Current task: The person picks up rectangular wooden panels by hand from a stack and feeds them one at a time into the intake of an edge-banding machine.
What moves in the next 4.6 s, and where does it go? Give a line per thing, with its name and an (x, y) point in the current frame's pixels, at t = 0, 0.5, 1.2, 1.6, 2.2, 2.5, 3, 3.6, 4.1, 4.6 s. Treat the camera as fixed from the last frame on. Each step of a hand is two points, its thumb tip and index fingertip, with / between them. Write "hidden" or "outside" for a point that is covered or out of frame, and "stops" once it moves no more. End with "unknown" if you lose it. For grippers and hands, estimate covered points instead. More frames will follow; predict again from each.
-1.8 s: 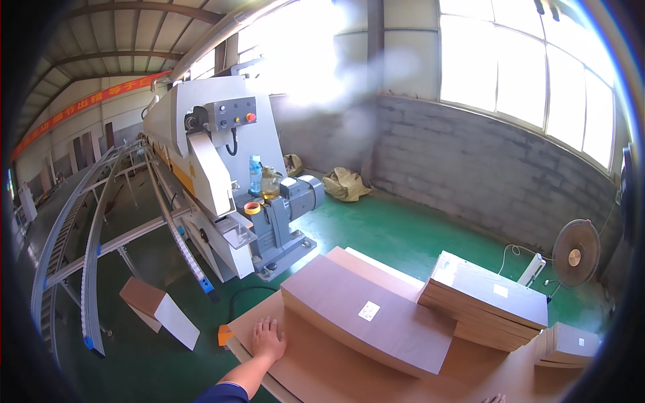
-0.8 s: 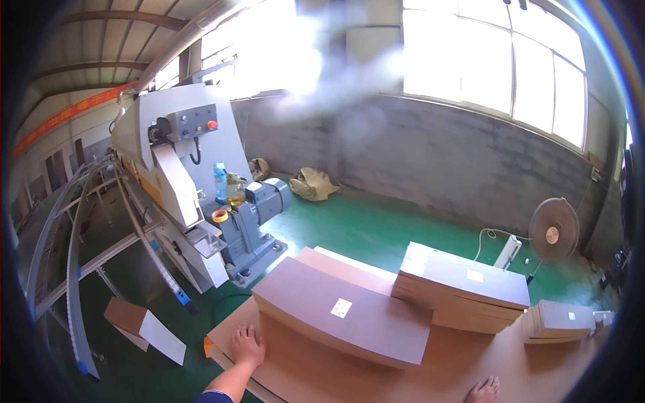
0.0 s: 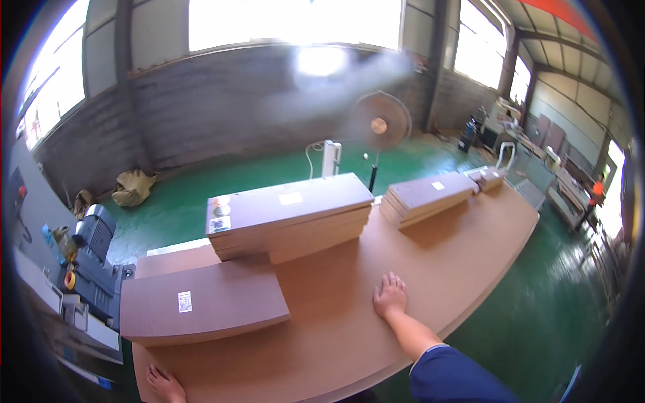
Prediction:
right hand: (376, 289)/(386, 276) (377, 290)/(387, 277) (379, 290)/(389, 278) (380, 289)/(390, 277) (385, 287)/(394, 275) (384, 285)/(392, 272) (390, 278)/(397, 268) stops

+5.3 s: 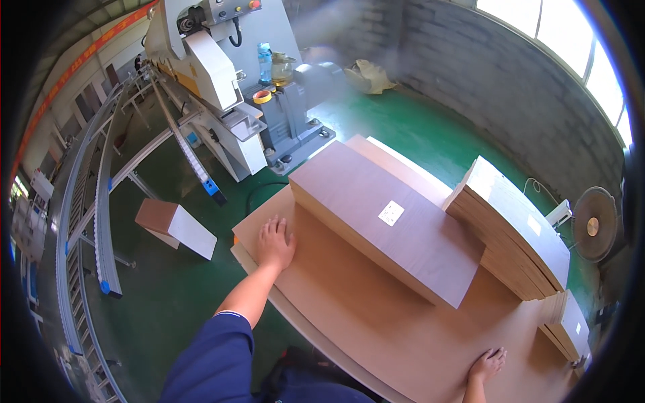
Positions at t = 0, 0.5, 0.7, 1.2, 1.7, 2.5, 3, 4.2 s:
left hand: (291, 235)/(282, 220) (275, 224)/(270, 213) (291, 223)/(282, 219) (283, 222)/(277, 211) (283, 224)/(276, 211) (280, 224)/(274, 212) (284, 223)/(275, 216) (275, 217)/(273, 206)

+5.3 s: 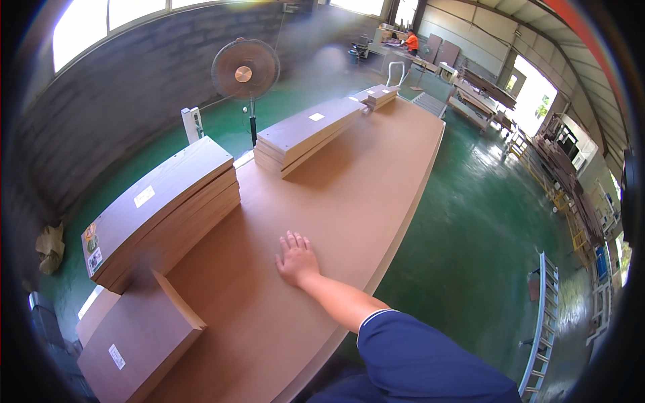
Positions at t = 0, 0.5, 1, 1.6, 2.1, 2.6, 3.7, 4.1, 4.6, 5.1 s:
right hand: (278, 256)/(285, 237) (279, 256)/(285, 237) (298, 241)/(299, 240) (292, 227)/(292, 214) (291, 227)/(294, 217) unknown

